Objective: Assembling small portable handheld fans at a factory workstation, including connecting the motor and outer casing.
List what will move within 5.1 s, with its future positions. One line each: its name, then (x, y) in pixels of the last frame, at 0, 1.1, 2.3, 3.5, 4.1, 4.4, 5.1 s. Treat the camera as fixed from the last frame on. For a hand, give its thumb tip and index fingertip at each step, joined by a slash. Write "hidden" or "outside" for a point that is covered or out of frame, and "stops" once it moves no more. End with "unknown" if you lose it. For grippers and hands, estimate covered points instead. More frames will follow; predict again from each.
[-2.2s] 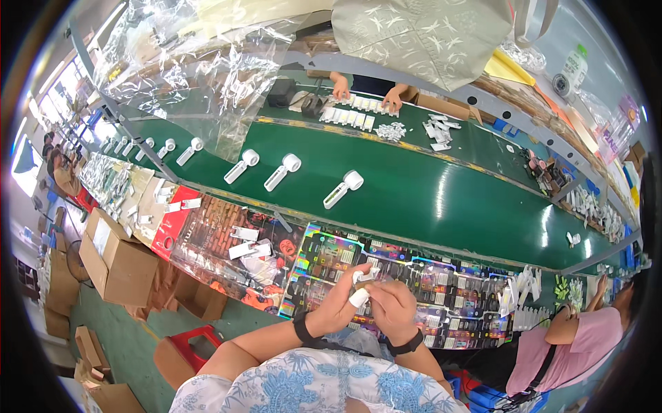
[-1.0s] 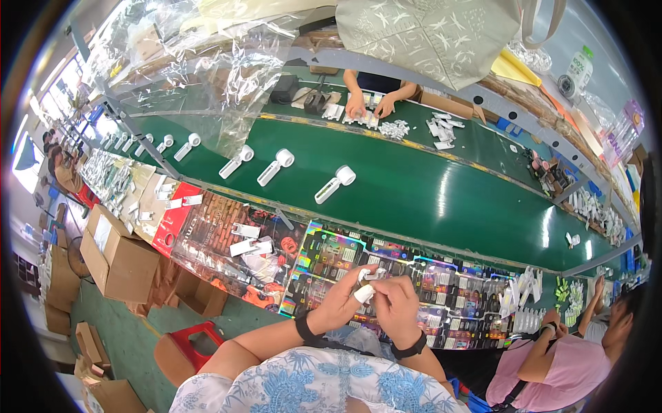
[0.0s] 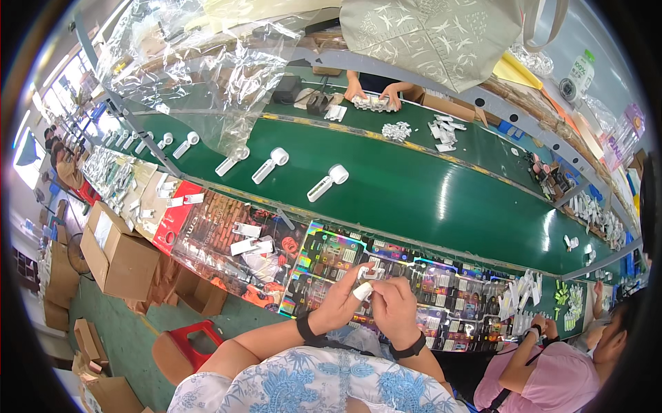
white handheld fan with green battery: (366, 281) (364, 279) (370, 279) (378, 287) (364, 299) (323, 297) (211, 289)
left hand: (366, 287)/(371, 266) (363, 285)/(369, 267) (366, 283)/(375, 268) (367, 296)/(367, 293) (358, 311)/(353, 299) (327, 316)/(326, 304) (225, 296)/(233, 294)
right hand: (374, 291)/(373, 285) (373, 291)/(371, 284) (375, 285)/(382, 267) (407, 289)/(406, 272) (383, 311)/(372, 280) (349, 306)/(333, 275) (234, 262)/(233, 254)

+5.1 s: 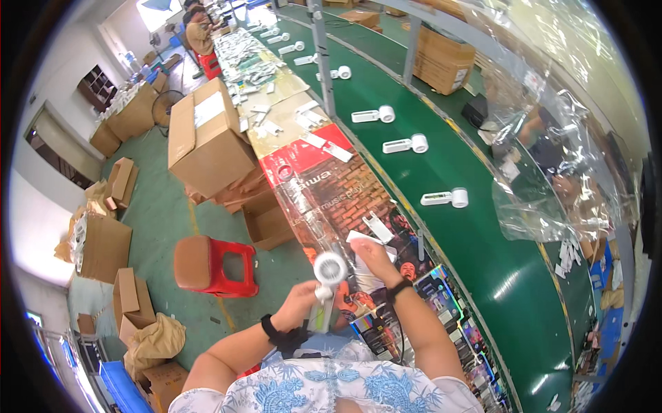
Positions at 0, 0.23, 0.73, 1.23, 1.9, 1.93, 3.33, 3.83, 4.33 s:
white handheld fan with green battery: (326, 289) (323, 268) (382, 261) (451, 320) (494, 339) (495, 334) (473, 219) stops
white plastic handle cover: (362, 240) (361, 241) (422, 317) (461, 342) (489, 354) (489, 350) (464, 223) stops
left hand: (326, 292)/(334, 292) (321, 264)/(333, 262) (378, 265)/(386, 254) (442, 317)/(448, 300) (493, 335)/(500, 327) (491, 332)/(496, 324) (371, 268)/(377, 249) (384, 255)/(403, 237) (379, 277)/(396, 252)
right hand: (350, 254)/(351, 242) (364, 250)/(366, 228) (438, 308)/(446, 294) (462, 340)/(468, 341) (491, 353)/(489, 342) (482, 347)/(483, 339) (421, 362)/(426, 354) (411, 368)/(415, 363) (432, 372)/(441, 372)

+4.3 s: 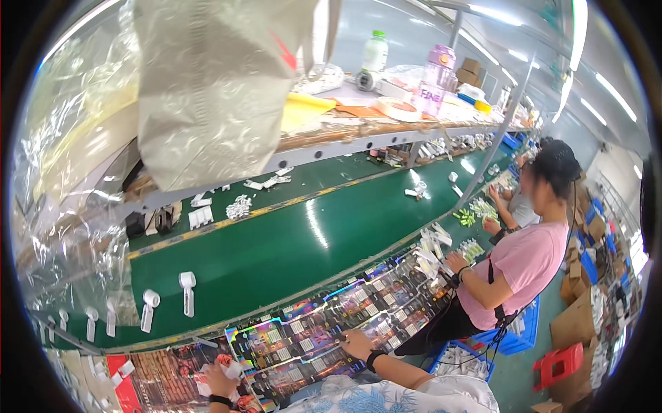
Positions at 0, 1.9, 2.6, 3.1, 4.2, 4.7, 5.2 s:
white handheld fan with green battery: (416, 191) (416, 191) (417, 189) (394, 271) (360, 324) (366, 309) (367, 297)
left hand: (236, 380)/(214, 361) (401, 209)/(399, 208) (330, 292)/(329, 287) (349, 301)/(340, 280) (341, 326)/(343, 316) (348, 317)/(351, 309) (354, 320)/(349, 303)
right hand: (341, 345)/(344, 335) (389, 203)/(392, 201) (398, 201)/(397, 203) (372, 282)/(357, 280) (369, 327)/(360, 323) (372, 308)/(363, 303) (368, 313)/(366, 311)

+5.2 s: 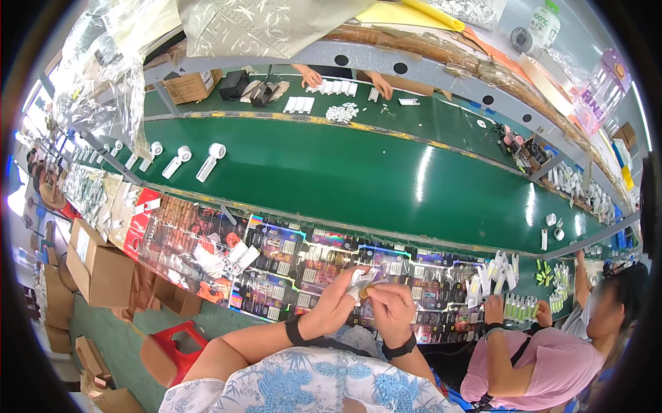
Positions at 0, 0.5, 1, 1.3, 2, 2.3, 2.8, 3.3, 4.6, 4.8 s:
white handheld fan with green battery: (361, 284) (361, 288) (358, 289) (358, 290) (357, 288) (356, 288) (357, 287) (351, 293) (356, 297) (357, 299)
left hand: (353, 289)/(364, 269) (353, 297)/(365, 274) (357, 293)/(363, 272) (357, 293)/(362, 272) (356, 291)/(358, 269) (356, 292)/(361, 270) (354, 290)/(361, 272) (354, 290)/(364, 275) (349, 314)/(354, 278) (350, 314)/(353, 279)
right hand: (373, 294)/(371, 291) (368, 296)/(367, 291) (366, 297)/(366, 289) (366, 295)/(365, 289) (364, 295)/(366, 288) (363, 299)/(365, 292) (366, 296)/(368, 291) (362, 302)/(362, 295) stops

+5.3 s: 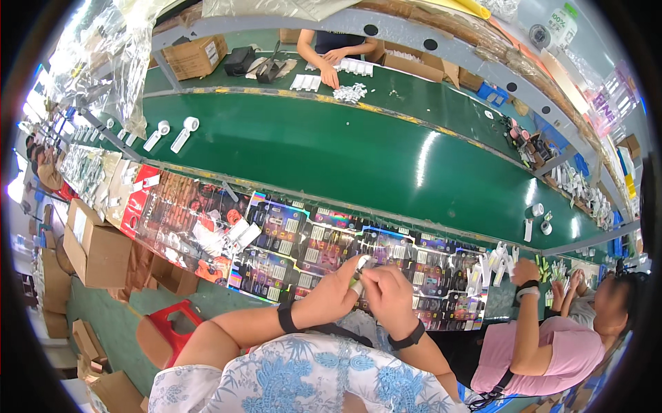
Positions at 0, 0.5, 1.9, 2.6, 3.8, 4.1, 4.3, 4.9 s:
white handheld fan with green battery: (361, 273) (358, 275) (359, 283) (353, 283) (352, 278) (354, 282) (353, 285) (358, 281)
left hand: (353, 291)/(358, 257) (353, 286)/(364, 255) (358, 294)/(371, 263) (355, 290)/(365, 263) (351, 282)/(358, 259) (351, 285)/(362, 262) (348, 287)/(361, 266) (359, 285)/(369, 260)
right hand: (364, 280)/(369, 274) (366, 294)/(364, 289) (365, 296)/(363, 290) (359, 290)/(361, 285) (365, 283)/(383, 263) (363, 293)/(372, 271) (359, 294)/(367, 274) (368, 284)/(379, 269)

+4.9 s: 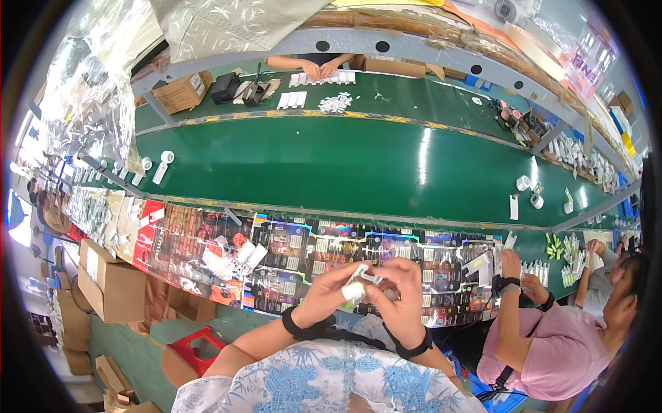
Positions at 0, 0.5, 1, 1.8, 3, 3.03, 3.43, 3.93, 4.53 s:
white handheld fan with green battery: (359, 285) (364, 282) (365, 283) (363, 278) (378, 287) (378, 288) (365, 293) (249, 272) (225, 262)
white plastic handle cover: (255, 257) (255, 257) (255, 257) (255, 257) (255, 257) (255, 257) (255, 257) (255, 257) (293, 254)
left hand: (361, 289)/(368, 263) (362, 292)/(369, 261) (359, 296)/(365, 261) (362, 282)/(372, 261) (362, 297)/(363, 286) (362, 299)/(362, 287) (354, 305)/(347, 293) (248, 272)/(259, 267) (225, 267)/(231, 256)
right hand: (369, 287)/(377, 271) (371, 286)/(374, 280) (375, 286)/(376, 282) (384, 282)/(395, 250) (404, 292)/(401, 275) (402, 296)/(399, 276) (375, 308)/(366, 275) (287, 258)/(283, 253) (294, 258)/(288, 248)

